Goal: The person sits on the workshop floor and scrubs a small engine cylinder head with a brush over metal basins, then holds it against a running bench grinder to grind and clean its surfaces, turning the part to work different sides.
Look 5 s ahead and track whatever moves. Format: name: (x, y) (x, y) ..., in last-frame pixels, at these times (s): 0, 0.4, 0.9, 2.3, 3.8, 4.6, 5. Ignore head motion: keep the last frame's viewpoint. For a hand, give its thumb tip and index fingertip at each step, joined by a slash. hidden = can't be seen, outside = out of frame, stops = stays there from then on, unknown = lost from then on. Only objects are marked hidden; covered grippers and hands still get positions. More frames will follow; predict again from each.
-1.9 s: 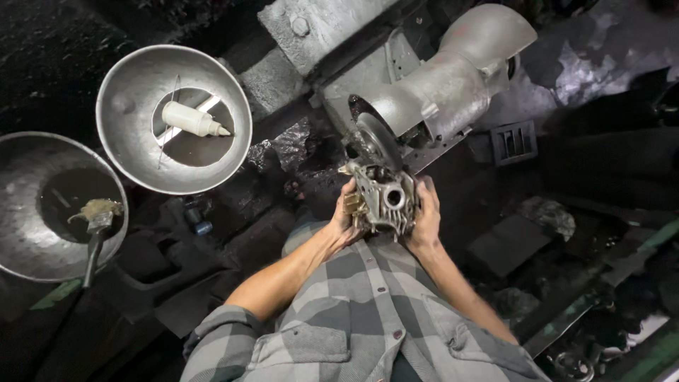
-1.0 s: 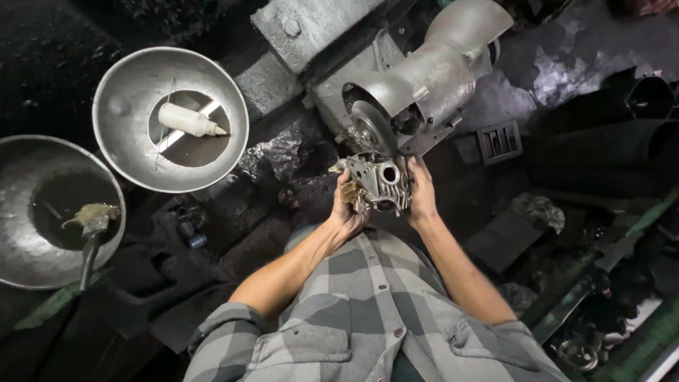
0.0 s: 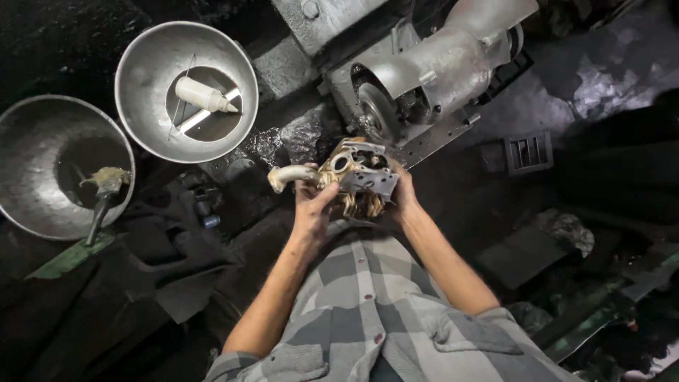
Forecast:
metal engine cylinder head: (358, 178) (361, 174) (382, 183) (391, 170) (392, 177) (390, 176) (378, 187)
left hand: (336, 186)/(316, 164) (345, 179)/(329, 166) (363, 182)/(347, 168) (379, 161)/(368, 144) (374, 164)/(367, 155) (367, 153)/(376, 158) (349, 169)/(354, 154)
right hand: (390, 155)/(366, 157) (394, 157)/(368, 159) (411, 168)/(389, 163) (427, 148)/(415, 144) (429, 158)/(413, 159) (428, 158)/(412, 157) (428, 190)/(402, 168)

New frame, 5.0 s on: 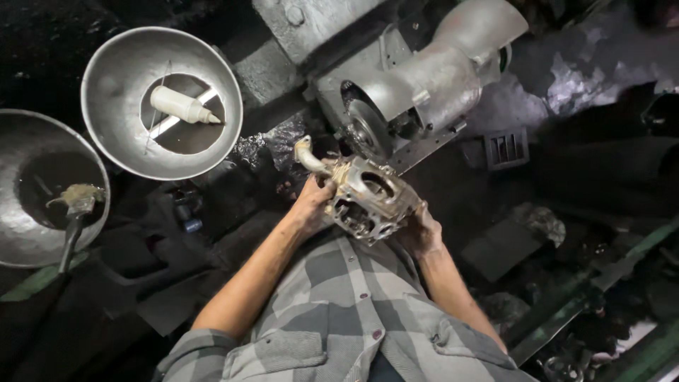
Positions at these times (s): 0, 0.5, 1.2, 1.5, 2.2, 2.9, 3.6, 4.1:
metal engine cylinder head: (369, 199) (369, 190) (370, 192) (365, 181) (368, 188) (365, 178) (364, 200) (373, 193)
left hand: (340, 182)/(343, 165) (340, 171)/(358, 164) (339, 172)/(360, 168) (335, 159)/(362, 160) (336, 168)/(367, 166) (337, 158)/(357, 153) (347, 212)/(329, 177) (357, 202)/(337, 193)
right hand: (419, 205)/(392, 180) (396, 199)/(392, 177) (389, 214)/(389, 187) (384, 192)/(381, 170) (390, 200)/(388, 178) (388, 188)/(387, 168) (381, 227)/(389, 179) (412, 204)/(387, 164)

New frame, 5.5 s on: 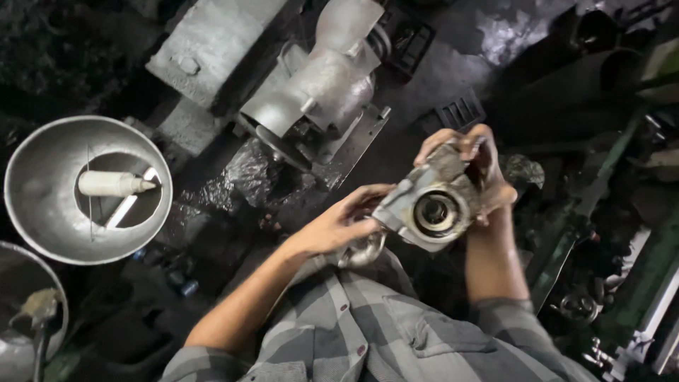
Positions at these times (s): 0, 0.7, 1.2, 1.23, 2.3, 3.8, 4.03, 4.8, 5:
metal engine cylinder head: (433, 204) (390, 192) (347, 185) (348, 185) (358, 194) (358, 186) (353, 190) (339, 185) (346, 206)
left hand: (377, 230)/(391, 190) (356, 197)/(359, 192) (324, 183)/(326, 177) (325, 183)/(327, 176) (333, 194)/(336, 188) (331, 193)/(327, 197) (326, 195)/(322, 197) (314, 196)/(311, 200) (317, 239)/(306, 232)
right hand: (483, 211)/(457, 150) (418, 199)/(408, 172) (361, 167)/(356, 157) (363, 168)/(357, 157) (380, 196)/(375, 176) (386, 178)/(370, 176) (382, 177)/(365, 179) (366, 165)/(347, 172) (370, 179)/(353, 188)

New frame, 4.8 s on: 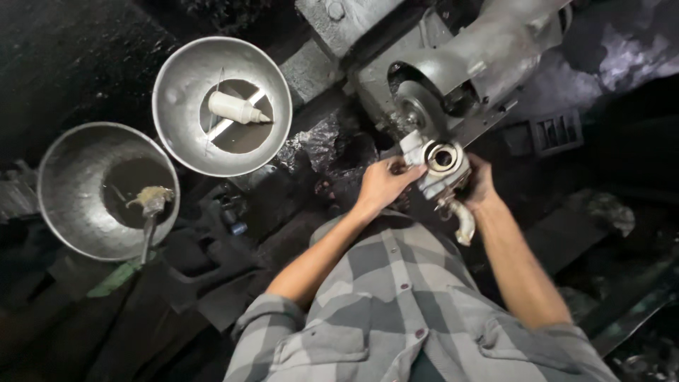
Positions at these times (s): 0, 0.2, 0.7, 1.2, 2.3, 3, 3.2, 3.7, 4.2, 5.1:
metal engine cylinder head: (439, 167) (440, 190) (428, 195) (430, 181) (442, 174) (435, 177) stops
left hand: (421, 169)/(412, 173) (415, 211)/(401, 202) (420, 223)/(414, 162) (433, 195)/(414, 161) (455, 202)/(426, 152) (427, 179)/(420, 154) (426, 169)/(419, 146) (425, 162)/(415, 143) (432, 181)/(417, 153) (440, 170)/(418, 149)
right hand: (468, 155)/(444, 157) (465, 171)/(444, 175) (454, 169)/(436, 176) (461, 163)/(457, 159) (469, 170)/(466, 147) (454, 171)/(462, 155) (451, 163)/(460, 155) (452, 159)/(466, 152) (451, 181)/(462, 165) (454, 150)/(448, 161)

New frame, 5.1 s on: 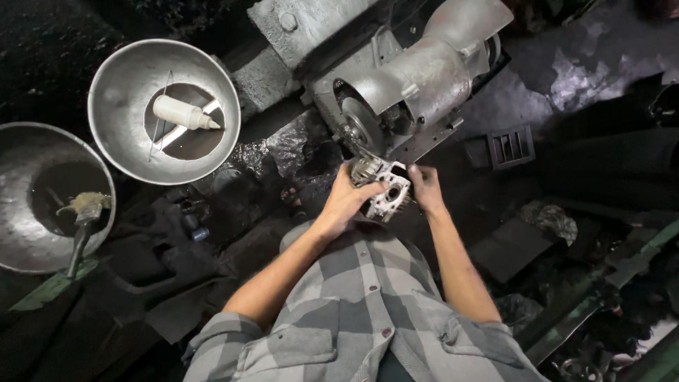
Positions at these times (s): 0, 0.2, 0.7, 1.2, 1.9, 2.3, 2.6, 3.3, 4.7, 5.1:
metal engine cylinder head: (382, 188) (376, 183) (398, 188) (372, 191) (366, 182) (369, 183) (381, 193) (401, 214) (373, 189) (378, 189)
left hand: (384, 184)/(367, 162) (378, 179)/(358, 161) (394, 228)/(380, 168) (375, 215)/(355, 173) (360, 176)/(351, 162) (359, 177)/(344, 161) (371, 190)/(356, 165) (393, 220)/(378, 181) (353, 193)/(344, 166) (360, 189)/(354, 164)
right hand: (407, 163)/(402, 173) (400, 157)/(396, 166) (428, 200)/(427, 161) (398, 185)/(395, 167) (391, 160)/(390, 157) (392, 165)/(391, 162) (402, 178)/(407, 168) (430, 211)/(428, 207) (396, 169)/(370, 169) (402, 173)/(384, 172)

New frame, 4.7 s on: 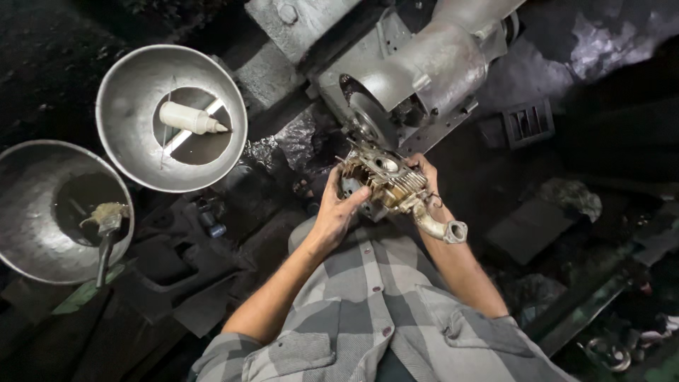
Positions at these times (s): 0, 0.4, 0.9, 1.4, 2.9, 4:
metal engine cylinder head: (386, 183) (391, 182) (389, 184) (386, 182) (391, 197) (394, 191)
left hand: (367, 190)/(356, 162) (374, 185)/(365, 158) (370, 184)/(365, 161) (365, 181)/(357, 158) (376, 183)/(386, 186) (393, 213)/(365, 172)
right hand: (409, 160)/(382, 162) (415, 164)/(397, 164) (418, 165)/(401, 167) (427, 196)/(406, 170) (404, 175)/(404, 164) (410, 203)/(411, 175)

